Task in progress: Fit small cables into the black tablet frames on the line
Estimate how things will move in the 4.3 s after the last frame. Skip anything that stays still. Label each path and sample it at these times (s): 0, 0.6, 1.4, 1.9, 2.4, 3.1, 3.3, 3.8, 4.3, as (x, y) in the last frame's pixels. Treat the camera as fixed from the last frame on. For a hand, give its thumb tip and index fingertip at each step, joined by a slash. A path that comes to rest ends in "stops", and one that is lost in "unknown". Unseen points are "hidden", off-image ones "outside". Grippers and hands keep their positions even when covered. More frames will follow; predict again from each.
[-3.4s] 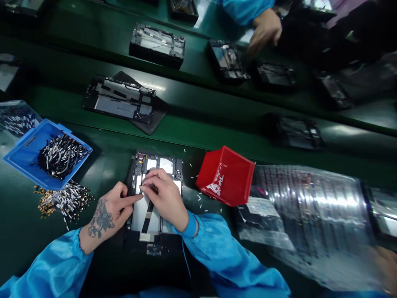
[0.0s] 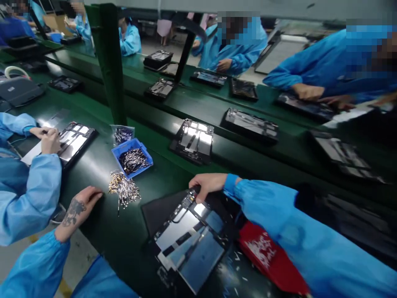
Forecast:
black tablet frame with silver panels: (189, 242) (185, 240) (181, 232) (183, 222) stops
small black cable: hidden (111, 190) (156, 206) (166, 225) (182, 253) (206, 254) (204, 258) stops
left hand: (103, 193)/(103, 195) (107, 191)/(104, 194) (158, 207)/(153, 209) (165, 234)/(158, 223) (178, 261)/(169, 247) (207, 270)/(194, 264) (212, 270)/(198, 261) (202, 263)/(198, 268) (216, 269)/(200, 264)
right hand: (200, 208)/(195, 198) outside (162, 263)/(175, 241) outside outside (212, 287)/(210, 287) (210, 278)/(214, 285) (209, 274)/outside (208, 267)/(223, 286)

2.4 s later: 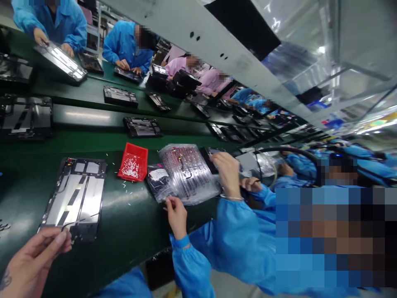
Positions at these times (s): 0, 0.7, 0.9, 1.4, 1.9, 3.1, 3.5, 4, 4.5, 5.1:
small black cable: (72, 223) (77, 207) (78, 211) (84, 210) (82, 209) (139, 158) (134, 162) (132, 159) (128, 157) (121, 159)
left hand: (64, 235)/(61, 232) (75, 219)/(73, 223) (77, 214)/(77, 218) (80, 215)/(82, 221) (80, 211)/(80, 217) (138, 162)/(139, 165) (132, 163)/(137, 164) (132, 164)/(134, 166) (126, 159)/(130, 163) (121, 163)/(123, 165)
right hand: (167, 198)/(166, 201) (84, 225)/(87, 224) (86, 219)/(91, 220) (88, 217)/(96, 225) (87, 213)/(98, 213) (143, 152)/(144, 147) (136, 162)/(134, 162) (130, 156)/(131, 158) (135, 151)/(135, 158) (138, 152)/(138, 158)

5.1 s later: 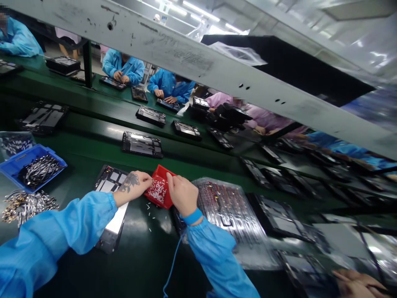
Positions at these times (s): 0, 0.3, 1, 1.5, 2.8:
small black cable: (153, 179) (141, 180) (102, 198) (100, 196) (106, 190)
left hand: (152, 182)/(154, 185) (142, 174)/(145, 175) (87, 215)/(91, 215) (93, 202)/(91, 200) (93, 206)/(106, 199)
right hand: (170, 177)/(168, 182) (139, 185)/(140, 186) (99, 194)/(107, 199) (100, 199)/(105, 205) (105, 190)/(106, 190)

